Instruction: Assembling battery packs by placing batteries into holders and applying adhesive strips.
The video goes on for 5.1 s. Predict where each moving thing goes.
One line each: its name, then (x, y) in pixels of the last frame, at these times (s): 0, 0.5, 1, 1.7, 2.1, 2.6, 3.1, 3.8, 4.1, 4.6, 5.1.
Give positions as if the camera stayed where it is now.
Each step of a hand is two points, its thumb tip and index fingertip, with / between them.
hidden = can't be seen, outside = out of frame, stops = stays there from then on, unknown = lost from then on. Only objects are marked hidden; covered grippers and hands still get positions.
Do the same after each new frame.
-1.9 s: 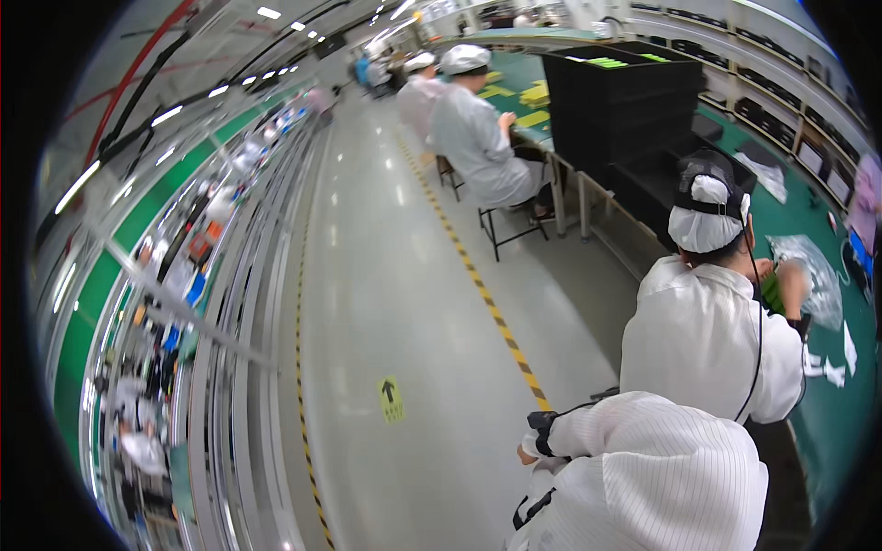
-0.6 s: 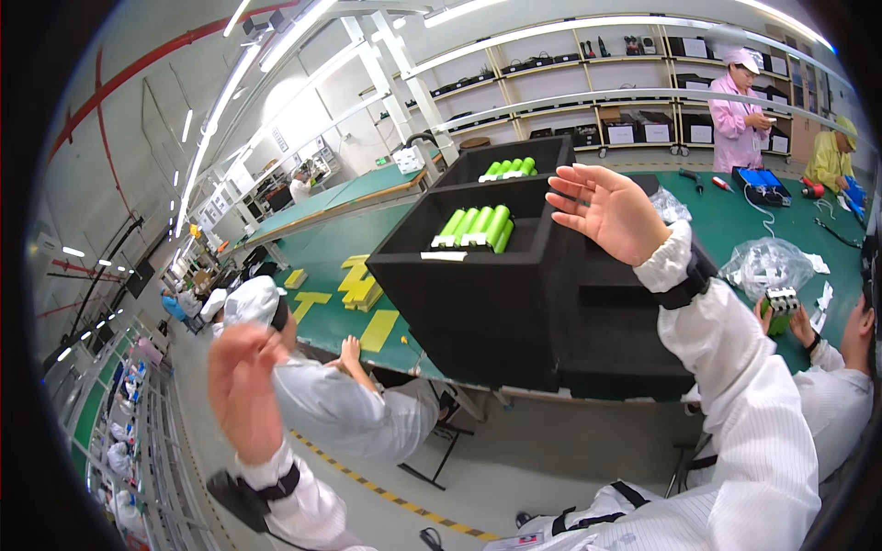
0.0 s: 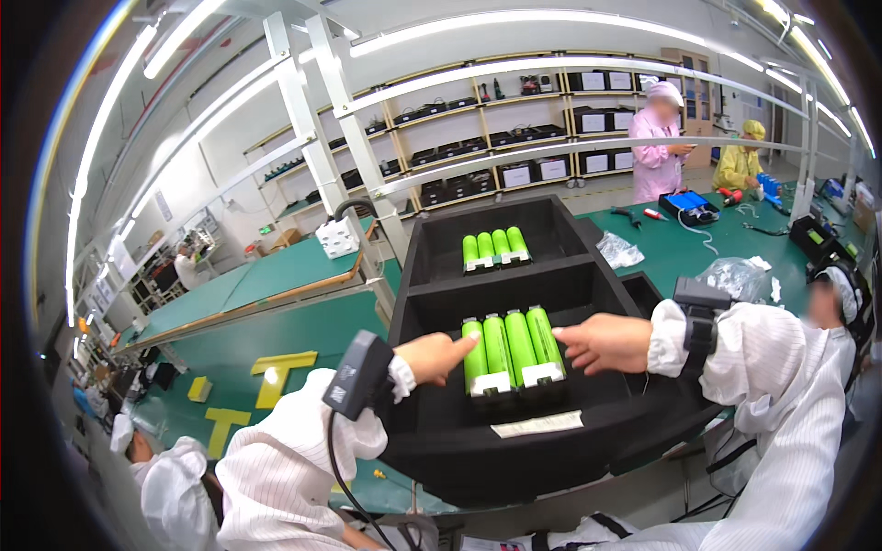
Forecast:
green battery pack: (511, 354) (509, 354) (515, 327) (786, 462) hidden hidden hidden hidden (866, 364) (853, 336) (844, 308)
left hand: (480, 340)/(456, 358) (490, 353)/(491, 377) (493, 334)/(503, 350) (622, 504)/(625, 416) outside/(776, 535) unknown
right hand: (558, 331)/(564, 341) (522, 345)/(525, 366) (520, 321)/(515, 337) (746, 476)/(706, 417) unknown

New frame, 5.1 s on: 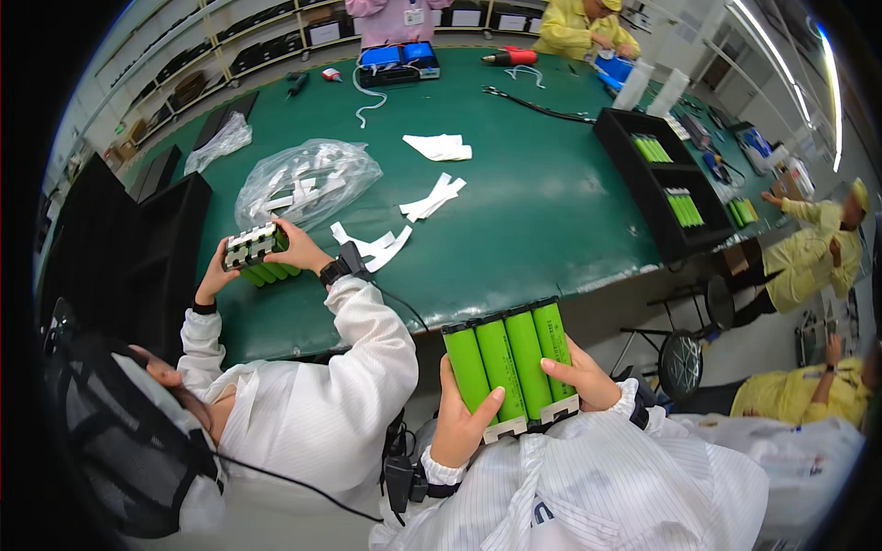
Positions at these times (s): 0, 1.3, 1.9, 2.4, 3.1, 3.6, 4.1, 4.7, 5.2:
green battery pack: (511, 369) (535, 224) (535, 201) (531, 207) (535, 206) (512, 193) (505, 185) (499, 190) (502, 198)
left hand: (499, 393)/(466, 352) (525, 219)/(514, 239) (502, 191)/(507, 225) (478, 190)/(500, 194) (484, 203)/(500, 201) (464, 198)/(475, 190) (480, 205)/(478, 191) (496, 219)/(469, 191) (500, 225)/(473, 200)
right hand: (543, 361)/(532, 332) (549, 209)/(543, 223) (545, 182)/(531, 195) (551, 231)/(549, 194) (550, 201)/(538, 196) (523, 220)/(523, 193) (528, 228)/(536, 201) (519, 223)/(523, 183) (525, 224)/(518, 189)

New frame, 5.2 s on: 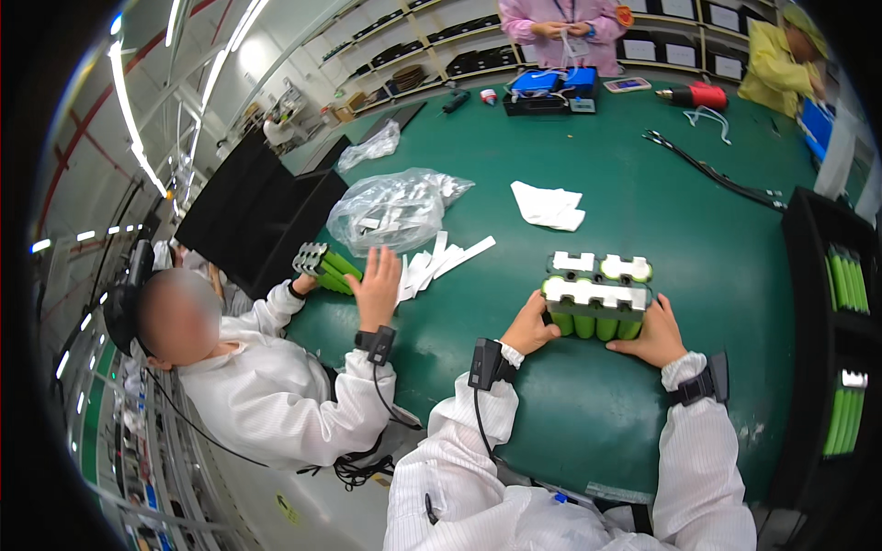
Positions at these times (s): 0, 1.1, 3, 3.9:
green battery pack: (597, 298) (608, 303) (613, 302) (618, 312)
left hand: (573, 334)/(561, 286) (402, 221)/(396, 213) (376, 326)/(374, 313) (362, 379)/(369, 367)
right hand: (614, 347)/(627, 291) (623, 355)/(632, 317) (625, 355)/(636, 316) (630, 367)/(639, 329)

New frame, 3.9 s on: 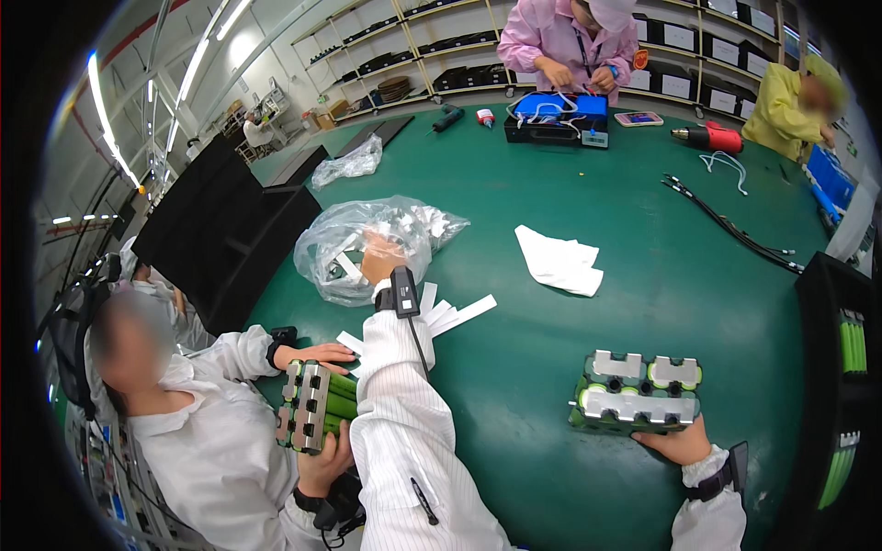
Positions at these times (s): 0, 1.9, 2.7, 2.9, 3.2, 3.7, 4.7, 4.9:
green battery pack: (635, 394) (620, 382) (601, 399) (613, 402) (605, 414) (620, 435) stops
black foam two-compartment tray: (269, 248) (269, 248) (269, 248) (269, 248) (269, 248) (269, 248) (269, 248) (408, 227)
left hand: (332, 446)/(340, 434) (466, 474)/(435, 411) (579, 439)/(572, 388) (585, 442)/(573, 378) (541, 427)/(546, 357) (430, 355)/(462, 334) (278, 315)/(295, 276) (188, 241)/(202, 211)
right hand: (638, 443)/(649, 403) (684, 449)/(686, 423) (624, 447)/(636, 381) (645, 442)/(649, 377) (683, 382)/(669, 367) (719, 367)/(717, 337) outside/(518, 546) outside

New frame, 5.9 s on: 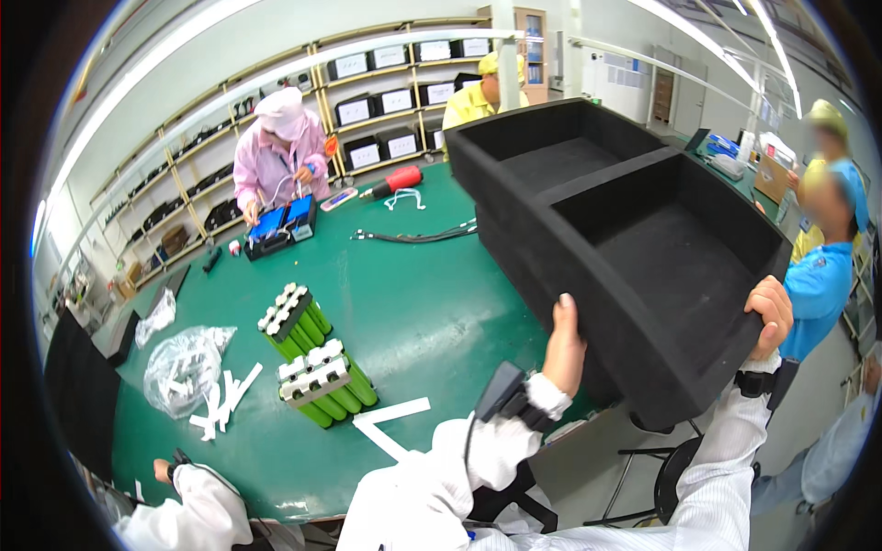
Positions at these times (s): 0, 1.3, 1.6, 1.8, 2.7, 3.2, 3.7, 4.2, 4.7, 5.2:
green battery pack: (295, 321) (295, 321) (295, 321) (295, 321) (272, 286) outside (562, 50) (560, 195) (558, 216) (567, 190)
black foam two-compartment tray: (620, 241) (593, 252) (604, 245) stops
left hand: (561, 300)/(583, 297) (595, 324)/(562, 293) (145, 331)/(171, 262) (230, 353)/(206, 333) unknown
right hand: (770, 323)/(754, 308) (735, 277)/(729, 267) (615, 288)/(589, 256) (370, 276)/(373, 261) (296, 308)/(294, 258) (372, 27)/outside (577, 50)/(564, 54) (562, 180)/(569, 207) (558, 197)/(573, 221) (567, 86)/(571, 101)

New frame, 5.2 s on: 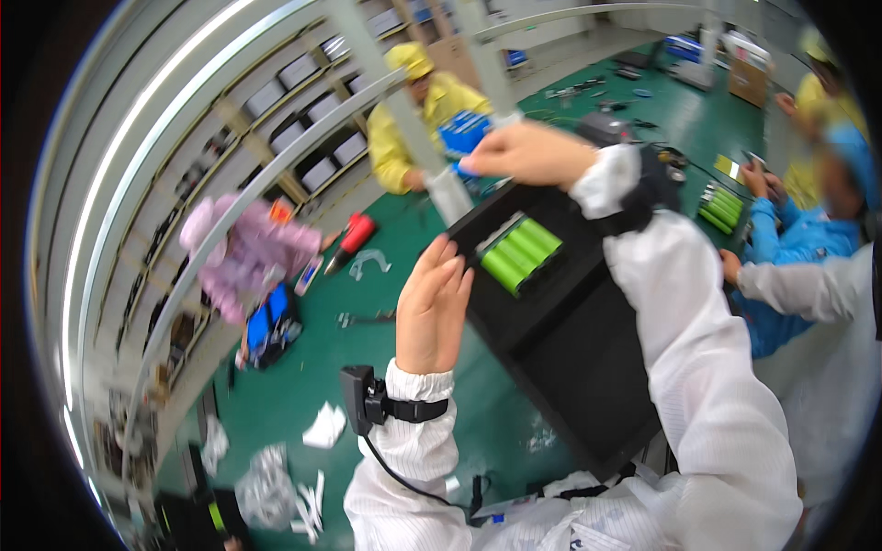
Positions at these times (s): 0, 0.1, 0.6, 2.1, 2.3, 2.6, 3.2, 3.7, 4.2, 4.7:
left hand: (450, 265)/(447, 239) (439, 313)/(418, 258) outside (504, 540)/(513, 536) (515, 522)/(518, 520) (410, 541)/(415, 535) outside outside outside outside
right hand: (472, 170)/(485, 169) (440, 166)/(448, 163) outside outside outside (463, 401)/(457, 399) (454, 419)/(447, 416) (456, 413)/(449, 411) (444, 410)/(442, 407) (447, 407)/(443, 405)

